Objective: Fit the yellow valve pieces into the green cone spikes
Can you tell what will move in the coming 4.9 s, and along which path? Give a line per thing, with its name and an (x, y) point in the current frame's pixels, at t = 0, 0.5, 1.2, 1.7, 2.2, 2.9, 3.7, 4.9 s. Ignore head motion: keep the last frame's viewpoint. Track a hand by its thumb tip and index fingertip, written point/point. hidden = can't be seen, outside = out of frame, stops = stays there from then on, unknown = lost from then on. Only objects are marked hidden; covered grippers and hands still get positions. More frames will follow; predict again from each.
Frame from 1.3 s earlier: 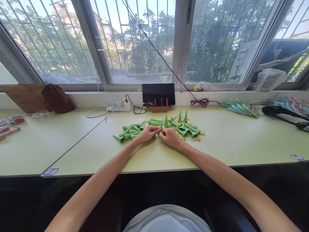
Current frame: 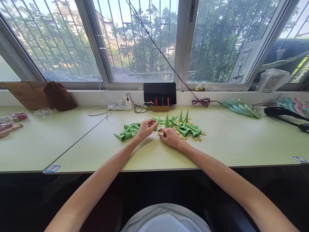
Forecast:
green cone spike: (157, 124) (156, 128) (156, 133) (156, 133) (156, 133) (156, 133) hidden hidden
small yellow valve piece: (160, 133) (160, 132) (163, 132) (163, 132) (163, 132) (162, 129) (160, 126) (160, 127)
left hand: (158, 123)/(157, 124) (156, 128)/(157, 127) (156, 122)/(153, 129) (156, 123)/(152, 130) (157, 123)/(152, 130) (158, 124)/(155, 130) (160, 127)/(159, 130) (159, 127)/(158, 131)
right hand: (161, 136)/(157, 133) (164, 134)/(163, 135) (164, 133)/(163, 132) (164, 133)/(163, 133) (164, 133)/(164, 133) (162, 131)/(161, 131) stops

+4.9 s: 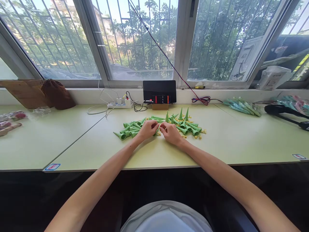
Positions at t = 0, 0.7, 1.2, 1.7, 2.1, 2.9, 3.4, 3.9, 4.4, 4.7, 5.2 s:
left hand: (159, 125)/(157, 129) (159, 127)/(159, 130) (159, 127)/(161, 130) (160, 128)/(162, 129) (160, 128)/(162, 129) (160, 128)/(162, 128) (159, 129)/(163, 129) (159, 129)/(163, 131) stops

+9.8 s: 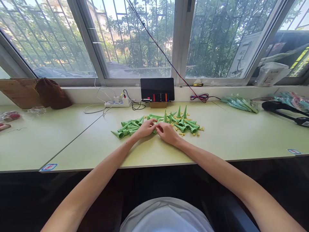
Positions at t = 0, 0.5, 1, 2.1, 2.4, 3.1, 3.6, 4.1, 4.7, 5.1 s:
green cone spike: (155, 131) (156, 127) (153, 123) (154, 123) (155, 124) (154, 121) stops
left hand: (158, 125)/(159, 123) (158, 122)/(158, 120) (155, 119)/(155, 117) (156, 120)/(155, 117) (158, 120)/(156, 117) (160, 121)/(158, 122) (160, 122)/(158, 121) (161, 123)/(159, 118) (160, 126)/(159, 125) (161, 126)/(160, 125)
right hand: (158, 128)/(158, 131) (159, 125)/(159, 128) (161, 123)/(161, 126) stops

